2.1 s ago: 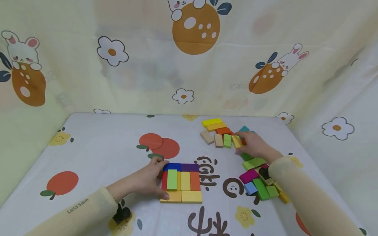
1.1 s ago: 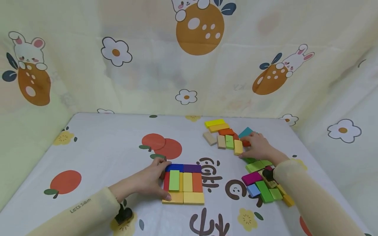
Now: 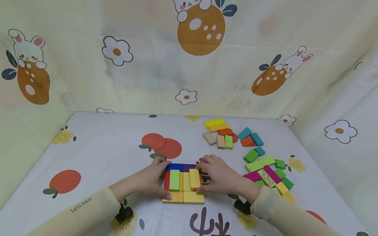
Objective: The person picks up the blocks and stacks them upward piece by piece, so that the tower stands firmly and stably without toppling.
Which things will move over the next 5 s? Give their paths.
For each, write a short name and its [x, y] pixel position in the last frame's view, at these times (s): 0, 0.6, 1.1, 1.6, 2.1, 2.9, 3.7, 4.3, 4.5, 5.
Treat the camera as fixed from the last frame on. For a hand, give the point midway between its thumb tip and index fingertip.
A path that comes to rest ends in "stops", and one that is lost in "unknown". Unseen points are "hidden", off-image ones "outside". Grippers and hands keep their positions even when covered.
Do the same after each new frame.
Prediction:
long orange-yellow block: [219, 127] [219, 127] [219, 127] [219, 127] [219, 127] [213, 130] [214, 128] [213, 128] [213, 127] [191, 160]
right hand: [202, 178] [201, 180] [211, 170] [238, 138] [233, 125] [225, 129] [225, 128] [226, 128] [225, 128] [209, 161]

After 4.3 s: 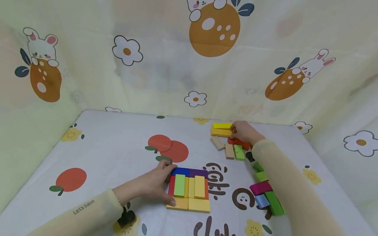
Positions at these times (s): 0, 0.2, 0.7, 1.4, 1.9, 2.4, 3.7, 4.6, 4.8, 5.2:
long orange-yellow block: [221, 132] [222, 131] [198, 166] [190, 177] stops
long bright yellow block: [222, 125] [222, 125] [222, 125] [222, 125] [222, 125] [222, 125] [221, 127] [215, 145] [206, 168] [192, 188]
right hand: [235, 133] [235, 133] [216, 167] [208, 178] [208, 179] [208, 180] [234, 129] [232, 150] [225, 170] [212, 189]

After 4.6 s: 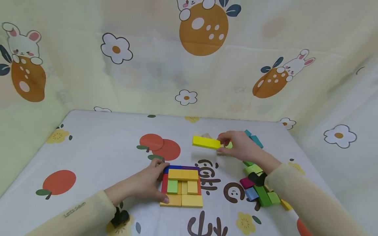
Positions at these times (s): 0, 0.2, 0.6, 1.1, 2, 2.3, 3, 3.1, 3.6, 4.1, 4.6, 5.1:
long bright yellow block: [206, 142] [198, 165] [185, 184] stops
right hand: [223, 146] [217, 165] [204, 184] [202, 185] [201, 179] [202, 179] [202, 180] [202, 180] [202, 179] [206, 178] [208, 177] [213, 168]

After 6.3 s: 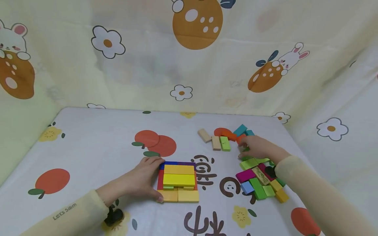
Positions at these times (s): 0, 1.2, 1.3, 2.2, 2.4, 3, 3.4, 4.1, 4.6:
green rectangular block: [246, 153] [237, 154] [237, 154] [214, 172] [214, 174] [214, 175] [195, 166] [171, 172] [174, 171]
right hand: [242, 150] [245, 152] [244, 153] [216, 171] [216, 173] [221, 173] [204, 166] [180, 171] [183, 171]

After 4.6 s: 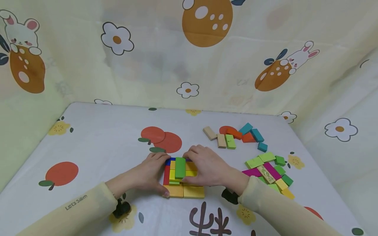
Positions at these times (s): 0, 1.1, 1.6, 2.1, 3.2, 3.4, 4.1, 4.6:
light green printed block: [230, 142] [230, 142] [230, 142] [230, 141] [195, 168] [194, 168] stops
right hand: [189, 168] [190, 168] [236, 139] [236, 142] [204, 167] [203, 168] stops

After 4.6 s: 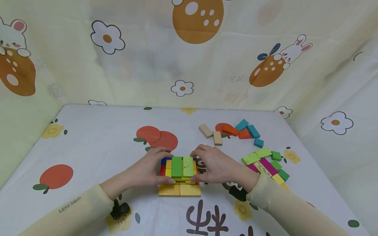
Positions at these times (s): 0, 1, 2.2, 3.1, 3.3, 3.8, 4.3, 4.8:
right hand: [197, 166] [195, 166] [195, 166] [217, 150] [219, 148] [231, 132] [241, 129] [238, 133]

